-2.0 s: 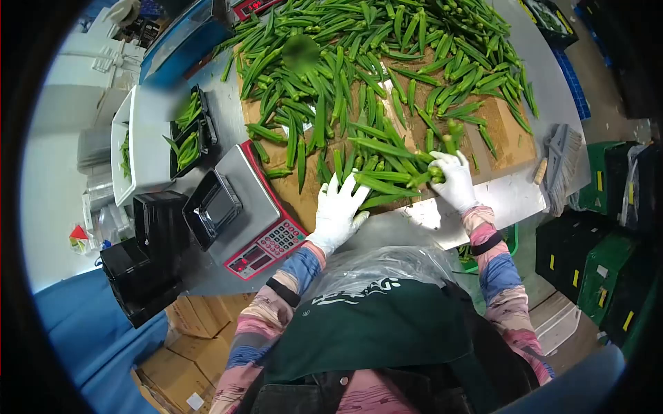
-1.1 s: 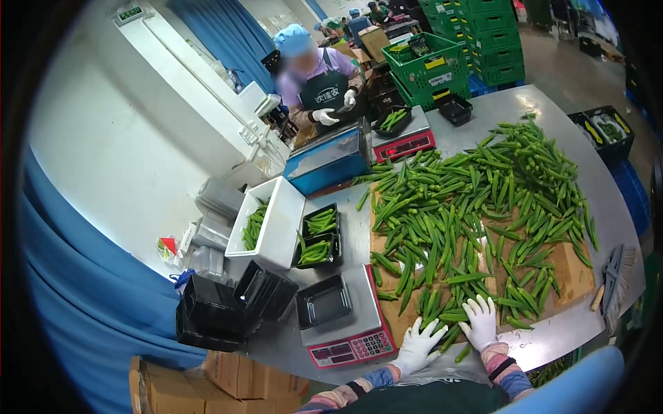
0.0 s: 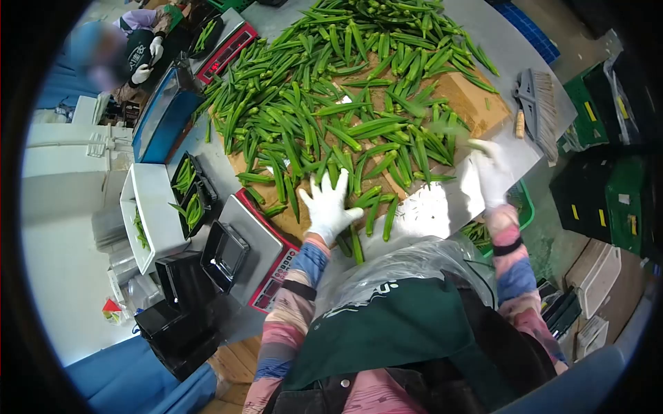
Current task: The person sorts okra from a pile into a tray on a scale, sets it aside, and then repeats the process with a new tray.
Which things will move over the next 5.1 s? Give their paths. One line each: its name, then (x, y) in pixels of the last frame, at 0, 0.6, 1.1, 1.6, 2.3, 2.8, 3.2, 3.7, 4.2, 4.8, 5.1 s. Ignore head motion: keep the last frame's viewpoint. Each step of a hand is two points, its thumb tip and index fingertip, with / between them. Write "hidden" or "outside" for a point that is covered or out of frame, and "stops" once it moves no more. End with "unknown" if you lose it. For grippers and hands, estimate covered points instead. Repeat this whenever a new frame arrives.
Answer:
okra pod: hidden hidden hidden hidden (411, 213) (497, 219) hidden hidden hidden hidden hidden
bunch of okra pods: hidden hidden hidden hidden hidden hidden (374, 196) (365, 194) (399, 218) (389, 169) (368, 144)
bunch of okra pods: hidden hidden hidden hidden hidden hidden hidden hidden (429, 141) (453, 127) (454, 136)
left hand: (359, 212)/(344, 170) (331, 227)/(318, 205) (347, 225)/(341, 225) (343, 213)/(333, 214) (397, 248)/(392, 243) (321, 187)/(315, 189) (376, 199)/(377, 185) (370, 204)/(365, 193) (398, 222)/(393, 211) (388, 176)/(383, 160) (376, 148)/(368, 140)
right hand: (475, 153)/(474, 145) (378, 218)/(366, 198) (414, 209)/(411, 190) (444, 203)/(443, 191) (404, 225)/(399, 226) (495, 214)/(503, 202) (437, 248)/(442, 234) (432, 184)/(437, 173) (436, 156)/(435, 148) (448, 130)/(458, 125) (448, 143)/(457, 133)

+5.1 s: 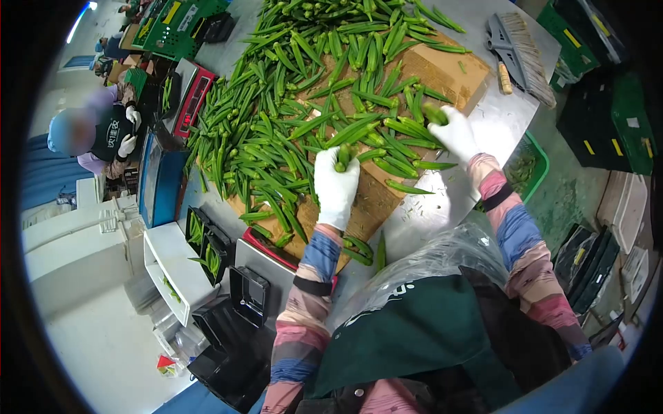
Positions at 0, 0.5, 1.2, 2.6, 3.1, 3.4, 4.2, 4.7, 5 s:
bunch of okra pods: (344, 156) (350, 132) (337, 132) (340, 246) (363, 236) (355, 251) (275, 299) (253, 292) (251, 295)
bunch of okra pods: (435, 115) (414, 119) (432, 117) (402, 135) (394, 225) (382, 247) hidden hidden hidden
left hand: (354, 158)/(343, 153) (345, 141)/(334, 128) (344, 143)/(328, 133) (333, 264)/(338, 227) (316, 243)/(351, 221) (314, 270)/(340, 246) (251, 335)/(261, 290) (250, 310)/(223, 292) (226, 331)/(215, 327)
right hand: (431, 125)/(438, 111) (411, 129)/(414, 115) (431, 126)/(440, 110) (404, 147)/(405, 123) (386, 225)/(373, 213) (374, 245)/(362, 232) (349, 274)/(336, 261) (371, 255)/(368, 247) (382, 266)/(370, 260)

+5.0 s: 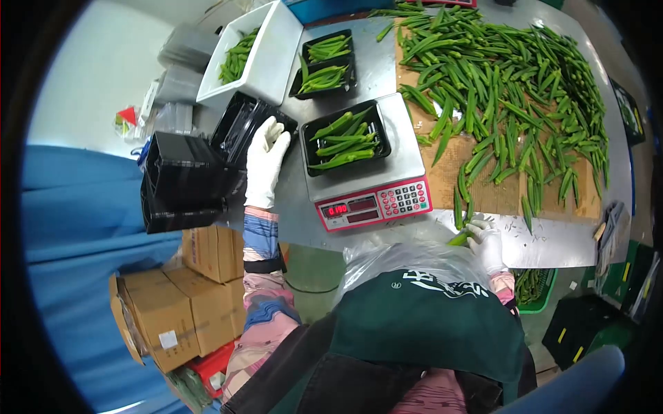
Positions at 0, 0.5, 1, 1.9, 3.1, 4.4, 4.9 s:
black plastic tray: (345, 138) (345, 138) (356, 129) (329, 37) stops
black plastic tray: (247, 127) (247, 127) (247, 127) (247, 127) (247, 127) (345, 156) (354, 163)
okra pod: (459, 238) (465, 237) (466, 234) (469, 238) (467, 232) (543, 232) hidden
bunch of okra pods: (344, 140) (344, 140) (354, 130) (328, 37) stops
left hand: (287, 136)/(274, 120) (283, 158)/(283, 151) (319, 137)/(323, 137) (301, 51)/(305, 50) (306, 84)/(293, 67) (344, 189)/(349, 180) (404, 217)/(413, 198)
right hand: (470, 240)/(470, 227) (470, 251)/(474, 242) (467, 248)/(472, 242) (467, 247)/(473, 243) (465, 242)/(467, 240) (543, 251)/(543, 228) (507, 317)/(503, 315)

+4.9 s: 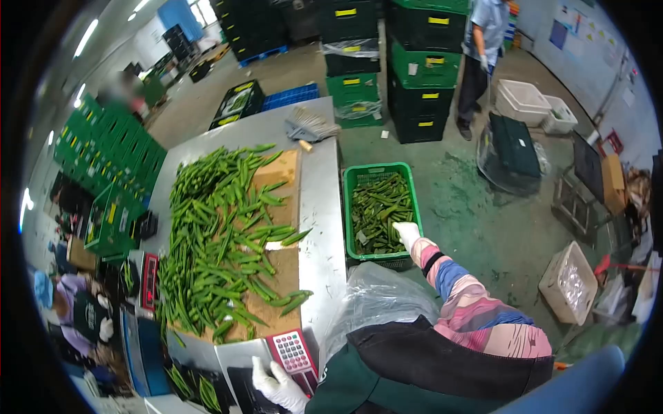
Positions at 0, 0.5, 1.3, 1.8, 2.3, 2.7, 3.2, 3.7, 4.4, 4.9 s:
left hand: (273, 362)/(258, 356) (321, 322)/(315, 315) (299, 291)/(296, 289) (304, 294)/(308, 291) (301, 298)/(304, 294) (309, 305)/(311, 294) (305, 305)/(308, 297) (303, 324)/(300, 320) (279, 315)/(279, 316) (277, 302)/(271, 311)
right hand: (391, 222)/(394, 225) (535, 174)/(517, 171) (600, 203)/(602, 203) (594, 169)/(599, 169) (600, 119)/(597, 117) (606, 197)/(600, 192) (588, 171)/(586, 165) (429, 124)/(424, 121) (300, 243)/(294, 238) (299, 243)/(292, 238)

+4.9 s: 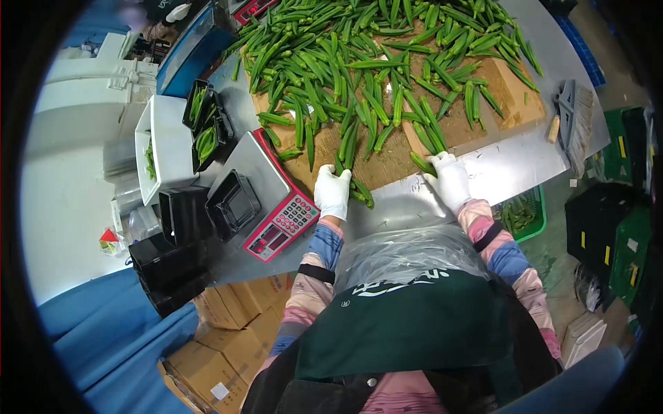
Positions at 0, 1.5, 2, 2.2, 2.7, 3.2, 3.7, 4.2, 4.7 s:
bunch of okra pods: hidden hidden hidden hidden (347, 190) (363, 144) (339, 136) (379, 93) (368, 52)
bunch of okra pods: (423, 165) (429, 169) (429, 169) (429, 169) (425, 166) (428, 155) (435, 123) (463, 122) (442, 79)
left hand: (342, 173)/(329, 168) (354, 197)/(336, 175) (349, 190)/(341, 169) (351, 195)/(352, 181) (344, 191)/(358, 170) (368, 156)/(358, 145) (345, 129)/(343, 125) (389, 101)/(375, 103) (372, 59)/(364, 54)
right hand: (426, 175)/(430, 163) (470, 240)/(481, 231) (455, 231)/(459, 225) (459, 235)/(462, 230) (436, 187)/(437, 177) (422, 166)/(429, 155) (433, 128)/(440, 115) (451, 121)/(451, 116) (440, 85)/(447, 73)

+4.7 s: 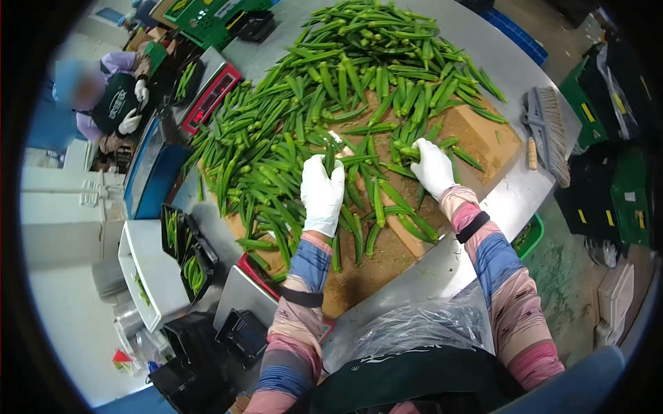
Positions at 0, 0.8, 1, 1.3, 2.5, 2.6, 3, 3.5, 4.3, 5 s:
bunch of okra pods: (330, 158) (378, 128) (434, 119) (432, 123) (401, 150) (407, 156) (426, 161) (429, 164) (394, 279) (378, 308)
bunch of okra pods: (411, 153) (483, 167) (486, 155) (471, 148) (462, 144) (450, 136) (440, 139) (471, 165) (469, 239) (488, 241)
left hand: (337, 165)/(327, 162) (393, 143)/(385, 135) (433, 135)/(424, 123) (430, 137)/(421, 128) (415, 156)/(412, 149) (420, 156)/(421, 152) (430, 175)/(417, 154) (444, 172)/(439, 158) (406, 283)/(413, 270) (384, 306)/(389, 296)
right hand: (413, 164)/(416, 148) (475, 172)/(475, 162) (481, 164)/(485, 150) (472, 161)/(481, 143) (460, 159)/(468, 133) (454, 150)/(456, 121) (457, 151)/(453, 126) (469, 174)/(466, 163) (464, 259)/(467, 233) (486, 261)/(498, 238)

